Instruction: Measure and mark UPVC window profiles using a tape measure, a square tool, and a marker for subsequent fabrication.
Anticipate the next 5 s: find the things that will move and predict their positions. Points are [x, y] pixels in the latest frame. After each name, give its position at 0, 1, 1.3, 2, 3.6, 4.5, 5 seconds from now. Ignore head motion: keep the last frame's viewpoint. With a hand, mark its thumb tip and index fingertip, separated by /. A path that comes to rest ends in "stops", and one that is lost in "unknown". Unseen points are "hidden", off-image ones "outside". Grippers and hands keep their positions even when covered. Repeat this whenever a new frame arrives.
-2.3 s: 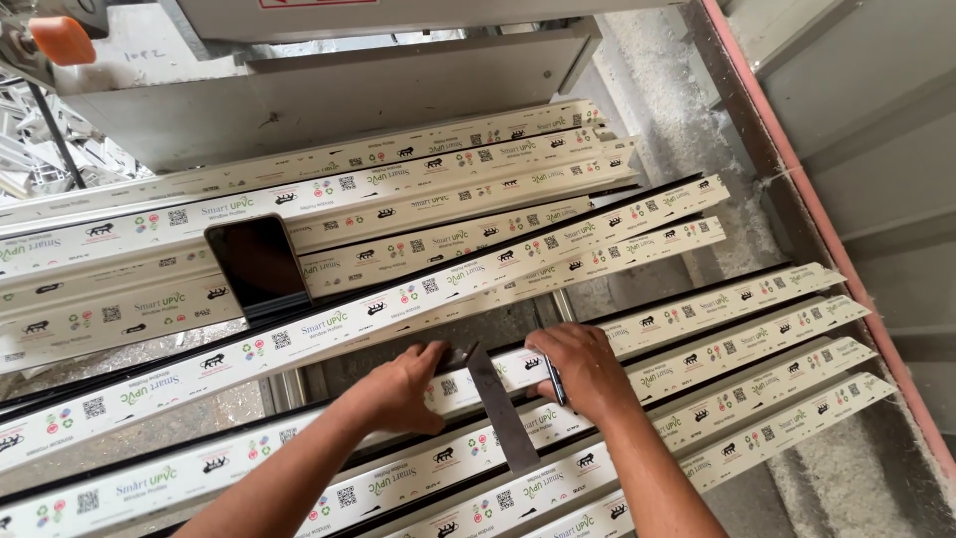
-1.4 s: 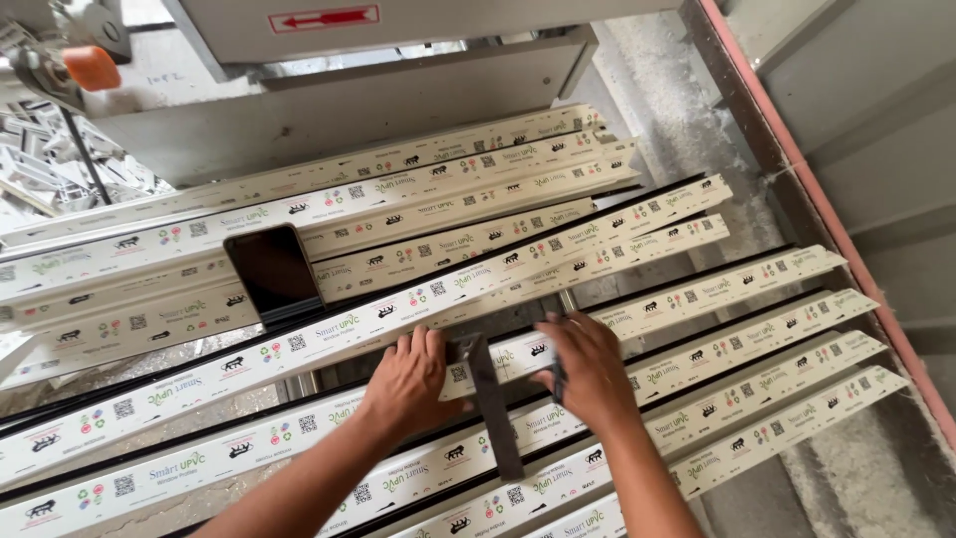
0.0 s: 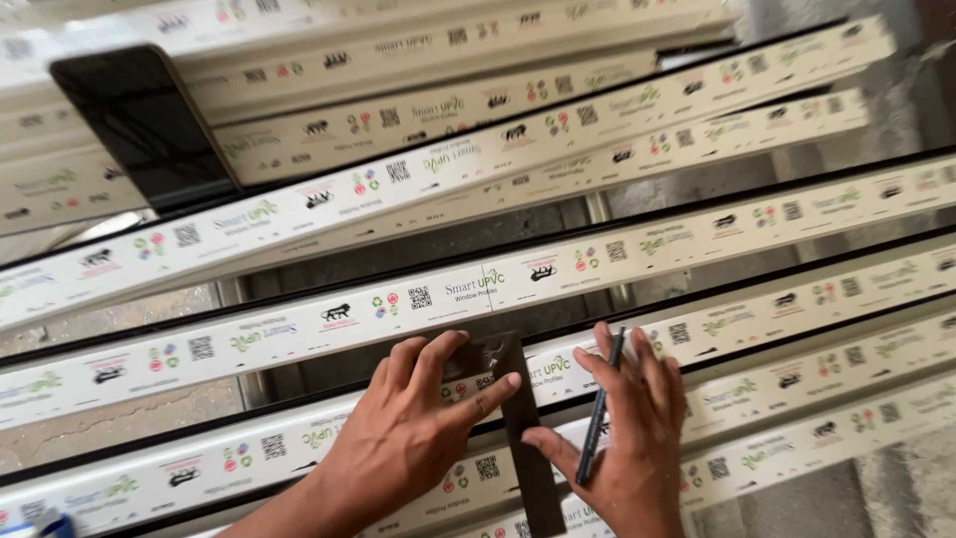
dark metal try square: [520, 411] [529, 402] [531, 403] [530, 402] [532, 384] [535, 383] [526, 387]
marker pen: [600, 407] [618, 394] [618, 393] [648, 405] [582, 445] [672, 445] [721, 445]
white UPVC window profile: [545, 374] [546, 354] [549, 353] [546, 345] stops
left hand: [459, 425]/[514, 378] [467, 420]/[522, 371] [473, 419]/[523, 370] [473, 414]/[522, 373] [489, 395]/[525, 363] [492, 396]/[530, 366] [471, 400]/[508, 361]
right hand: [528, 433]/[590, 353] [544, 427]/[604, 346] [542, 430]/[603, 349] [594, 432]/[625, 363] [593, 452]/[596, 425] unknown

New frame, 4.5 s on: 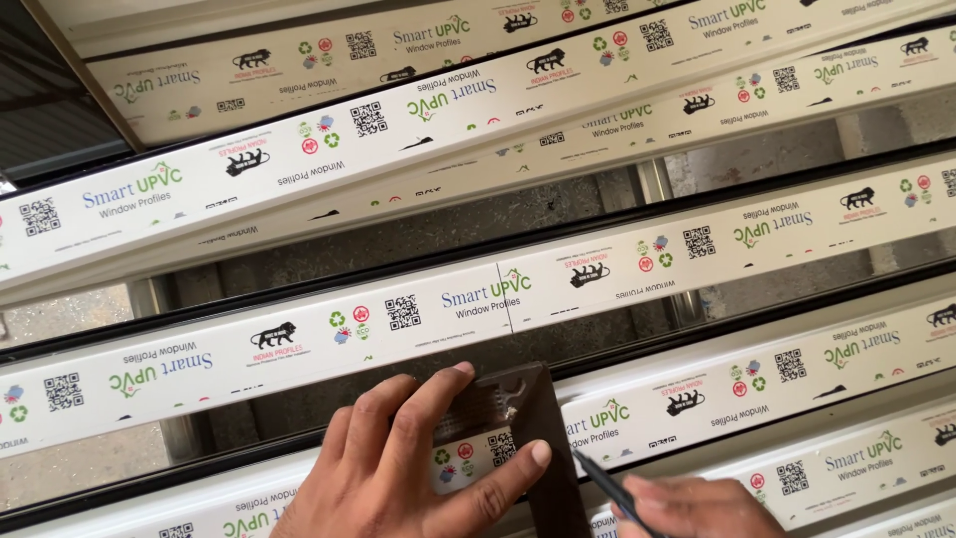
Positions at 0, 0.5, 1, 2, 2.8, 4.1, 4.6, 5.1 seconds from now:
dark metal try square: [548, 445] [554, 466] outside outside outside stops
marker pen: [725, 513] [792, 515] outside outside outside hidden hidden hidden
white UPVC window profile: [583, 423] [583, 423] [583, 423] [422, 459] [378, 342] stops
white UPVC window profile: [672, 490] [672, 490] [672, 490] [672, 490] outside hidden outside outside
white UPVC window profile: [911, 526] [911, 526] [911, 526] outside outside hidden outside outside
left hand: [490, 481]/[544, 441] [459, 488]/[512, 432] outside outside/[336, 474] outside unknown

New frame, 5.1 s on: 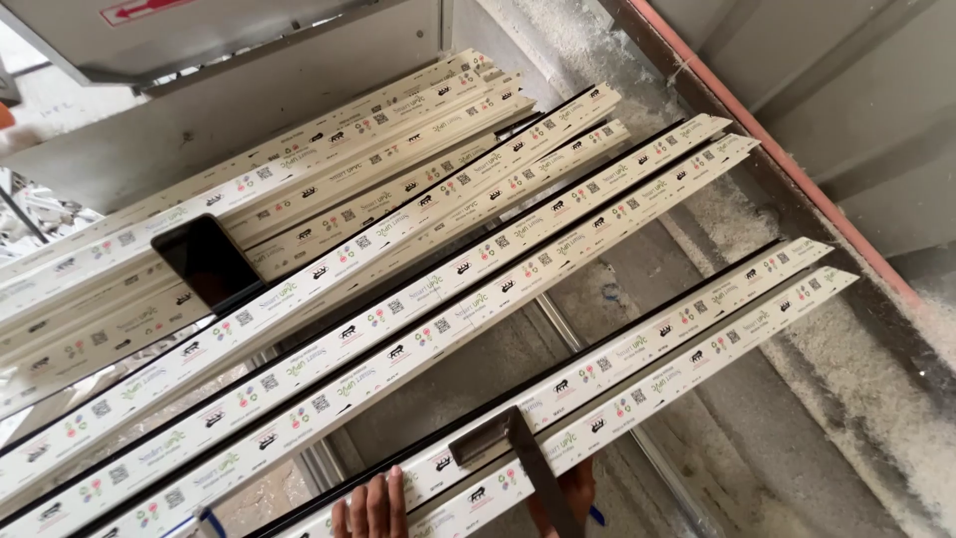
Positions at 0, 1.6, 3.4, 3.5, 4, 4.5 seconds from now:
dark metal try square: [529, 453] [529, 453] [529, 453] [529, 453] [520, 458] [505, 466]
marker pen: hidden hidden outside outside [624, 525] [644, 426]
left hand: [388, 491]/[390, 472] outside/[234, 502] outside outside [462, 446]/[478, 397] [446, 469]/[449, 429]

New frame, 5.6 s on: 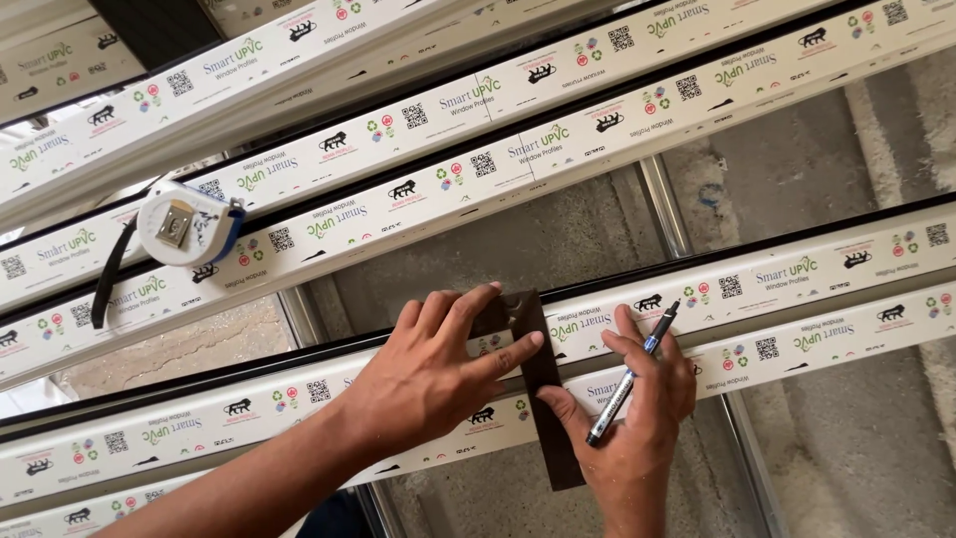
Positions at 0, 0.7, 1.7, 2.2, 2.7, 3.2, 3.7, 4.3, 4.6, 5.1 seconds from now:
dark metal try square: [541, 374] [537, 375] [519, 371] [521, 371] [513, 381] [511, 380] [492, 383] [483, 389] [485, 385] [486, 396]
marker pen: [632, 374] [628, 372] [590, 380] [611, 421] [592, 378] [598, 404] [581, 390] [551, 302] [557, 354] [669, 484]
left hand: [499, 396]/[537, 344] [496, 397]/[533, 342] [469, 375]/[528, 330] [467, 375]/[523, 331] [462, 378]/[521, 336] [455, 374]/[519, 336] [437, 374]/[509, 336] [442, 377]/[502, 340] [442, 374]/[502, 338] [418, 349]/[488, 336]
right hand: [543, 395]/[609, 341] [537, 392]/[604, 338] [581, 373]/[578, 365] [605, 405]/[597, 403] [579, 368]/[579, 358] [580, 391]/[577, 386] [557, 378]/[564, 382] [530, 312]/[530, 315] [536, 350]/[533, 345] [654, 462]/[650, 433]

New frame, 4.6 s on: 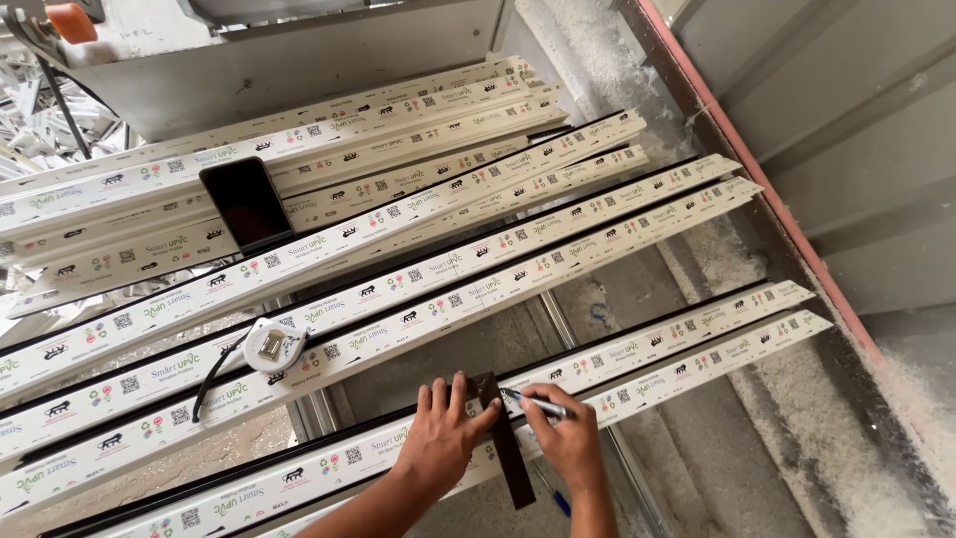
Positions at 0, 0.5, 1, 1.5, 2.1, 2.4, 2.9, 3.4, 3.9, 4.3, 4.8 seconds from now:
dark metal try square: [499, 427] [498, 429] [442, 460] [426, 451] [502, 498] [534, 493] [539, 481] [540, 485] [541, 486] [537, 485] [532, 484]
marker pen: [538, 403] [624, 479] hidden hidden hidden hidden [592, 489] [594, 489] [600, 491] [615, 483] [575, 473]
white UPVC window profile: [523, 441] [523, 441] [496, 453] [492, 443] [511, 461] [532, 459] [535, 449] stops
left hand: [460, 438]/[497, 404] [440, 422]/[488, 404] [367, 465]/[422, 424] [363, 466]/[400, 423] [452, 489]/[493, 470] [477, 484]/[518, 464] [502, 501]/[526, 459] [502, 501]/[526, 461] [500, 498]/[527, 460] [483, 486]/[525, 461] [479, 493]/[520, 458]
right hand: [524, 403]/[521, 402] [612, 464]/[606, 449] [539, 437]/[528, 426] [532, 425]/[525, 415] [548, 454]/[528, 444] [570, 460]/[574, 459] [548, 483]/[571, 479] [549, 484]/[574, 480] [561, 478]/[578, 476] [624, 464]/[600, 454] [560, 467]/[561, 461]

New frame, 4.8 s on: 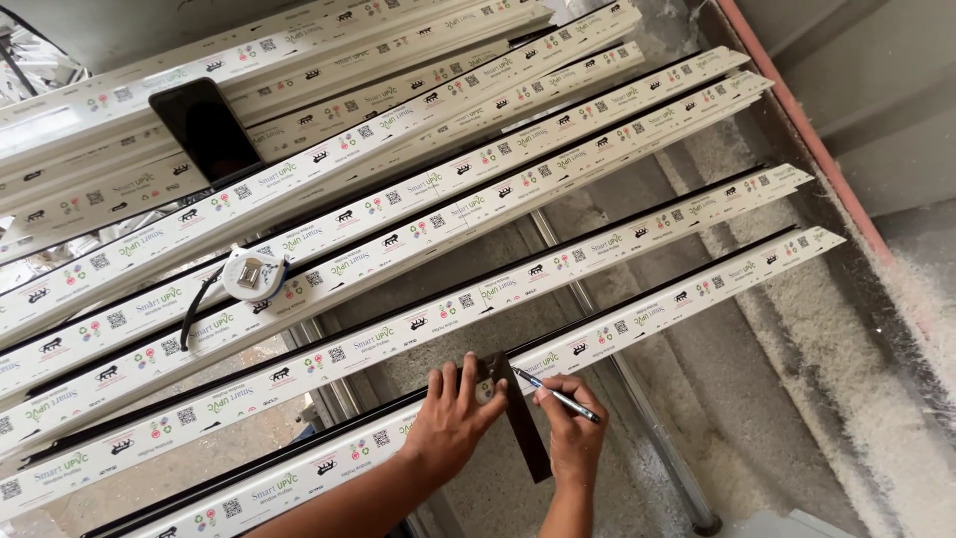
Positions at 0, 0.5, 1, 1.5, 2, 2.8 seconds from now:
marker pen: [557, 395] [565, 409] [566, 415] [530, 365] [524, 351] [561, 409]
right hand: [542, 390]/[544, 384] [552, 405]/[550, 400] [550, 408]/[550, 407] [520, 375]/[523, 366] [513, 359]/[516, 349] [542, 414]/[543, 407]

